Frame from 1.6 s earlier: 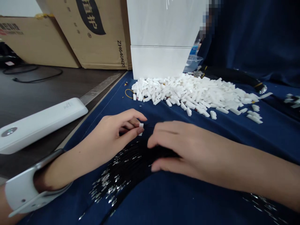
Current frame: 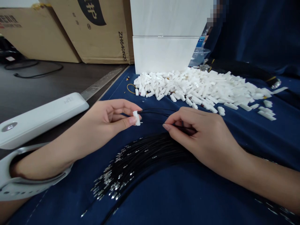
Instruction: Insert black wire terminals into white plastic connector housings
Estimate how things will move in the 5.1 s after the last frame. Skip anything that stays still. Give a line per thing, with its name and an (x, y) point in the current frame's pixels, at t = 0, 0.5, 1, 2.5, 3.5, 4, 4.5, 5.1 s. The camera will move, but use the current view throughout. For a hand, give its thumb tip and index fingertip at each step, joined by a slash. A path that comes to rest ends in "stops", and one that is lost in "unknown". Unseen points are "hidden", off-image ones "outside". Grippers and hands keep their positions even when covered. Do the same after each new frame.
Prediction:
white plastic connector housing: (136, 118) (144, 126) (148, 127) (135, 114) stops
black wire with metal terminals: (157, 110) hidden hidden (159, 106) (159, 104) (157, 104) (157, 104) hidden
black wire with metal terminals: (165, 125) (165, 128) (166, 130) (165, 119) (164, 114) (162, 115) stops
left hand: (140, 120)/(142, 114) (149, 127)/(152, 122) (153, 128)/(156, 121) (139, 112)/(141, 105) (138, 113)/(140, 105) (138, 113)/(140, 105) (138, 114)/(141, 107) (139, 113)/(141, 109)
right hand: (170, 125)/(167, 129) (162, 129)/(160, 133) (159, 128)/(156, 136) (171, 121)/(166, 122) (191, 114)/(190, 119) (191, 117)/(191, 122) (191, 118)/(191, 123) (171, 129)/(169, 129)

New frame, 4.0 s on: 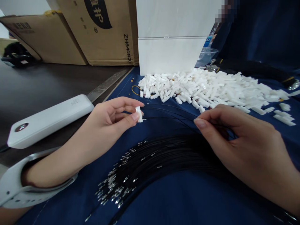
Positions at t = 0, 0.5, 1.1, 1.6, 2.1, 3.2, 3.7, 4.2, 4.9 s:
white plastic connector housing: (139, 114) (140, 115) (140, 116) (140, 121) (141, 125) (139, 119) (139, 118) (139, 117) (137, 114)
black wire with metal terminals: hidden hidden hidden hidden hidden hidden (152, 159) (157, 134) (167, 118)
left hand: (144, 115)/(146, 108) (143, 116)/(146, 109) (144, 116)/(146, 111) (142, 119)/(145, 115) (146, 123)/(148, 120) (144, 119)/(145, 117) (144, 116)/(145, 114) (144, 115)/(144, 114) (141, 110)/(142, 109)
right hand: (199, 121)/(199, 126) (199, 122)/(199, 128) (177, 132)/(175, 133) (153, 124)/(151, 134) (151, 128)/(152, 141) (151, 159)/(151, 169) (156, 155)/(161, 167) (160, 134)/(145, 141) (170, 116)/(170, 127)

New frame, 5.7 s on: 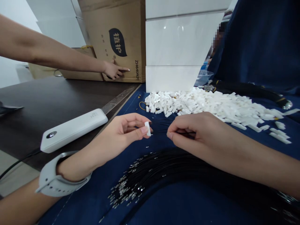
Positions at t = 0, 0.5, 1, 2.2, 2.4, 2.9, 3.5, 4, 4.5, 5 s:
white plastic connector housing: (148, 129) (150, 132) (146, 125) (117, 94) (141, 117) (139, 126) (143, 134) (142, 128) (149, 136) (150, 138)
black wire with metal terminals: (170, 133) (168, 136) (170, 133) (146, 94) (164, 108) hidden hidden hidden hidden hidden
black wire with metal terminals: hidden hidden hidden hidden hidden hidden (158, 154) (163, 142) (168, 136) (168, 136)
left hand: (153, 128)/(153, 126) (155, 131)/(154, 129) (150, 122)/(150, 122) (123, 93)/(123, 89) (144, 118)/(144, 113) (146, 126)/(147, 122) (147, 138)/(149, 135) (148, 127)/(148, 124) (156, 134)/(155, 132) (156, 138)/(156, 134)
right hand: (172, 133)/(173, 145) (161, 137)/(161, 145) (169, 138)/(166, 118) unknown

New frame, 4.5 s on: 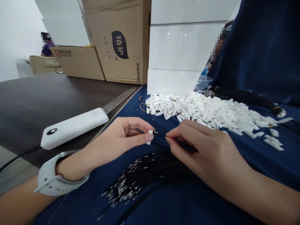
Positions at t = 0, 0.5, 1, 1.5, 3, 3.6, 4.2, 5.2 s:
white plastic connector housing: (150, 137) (151, 138) (151, 138) (152, 140) (152, 135) (148, 135) (145, 132) (148, 136)
black wire with metal terminals: hidden hidden hidden hidden hidden (154, 170) (165, 135) (167, 134)
left hand: (157, 135)/(156, 133) (157, 138)/(156, 135) (158, 138)/(156, 136) (159, 139)/(157, 137) (156, 137)/(157, 136) (154, 135)/(154, 133) (151, 132)/(150, 129) (153, 137)/(151, 134)
right hand: (173, 136)/(170, 141) (171, 137)/(168, 143) (172, 138)/(169, 144) (172, 136)/(168, 143) (162, 154)/(161, 157) (154, 164)/(157, 174) (171, 137)/(169, 141) (170, 133)/(170, 137)

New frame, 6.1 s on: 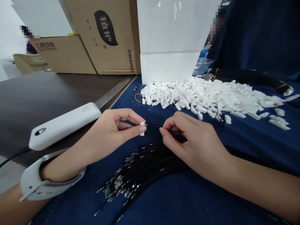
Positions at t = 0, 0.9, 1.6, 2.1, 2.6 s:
white plastic connector housing: (142, 129) (144, 131) (148, 135) (145, 131) (145, 131)
black wire with metal terminals: (162, 128) (162, 128) (163, 134) (163, 131) (162, 130)
left hand: (148, 128)/(145, 126) (150, 132)/(147, 130) (152, 137)/(154, 136) (149, 131)/(150, 130) (148, 132)/(149, 131)
right hand: (165, 128)/(165, 132) (163, 128)/(163, 132) (161, 135)/(161, 140) (156, 175)/(159, 174) (156, 168)/(160, 175)

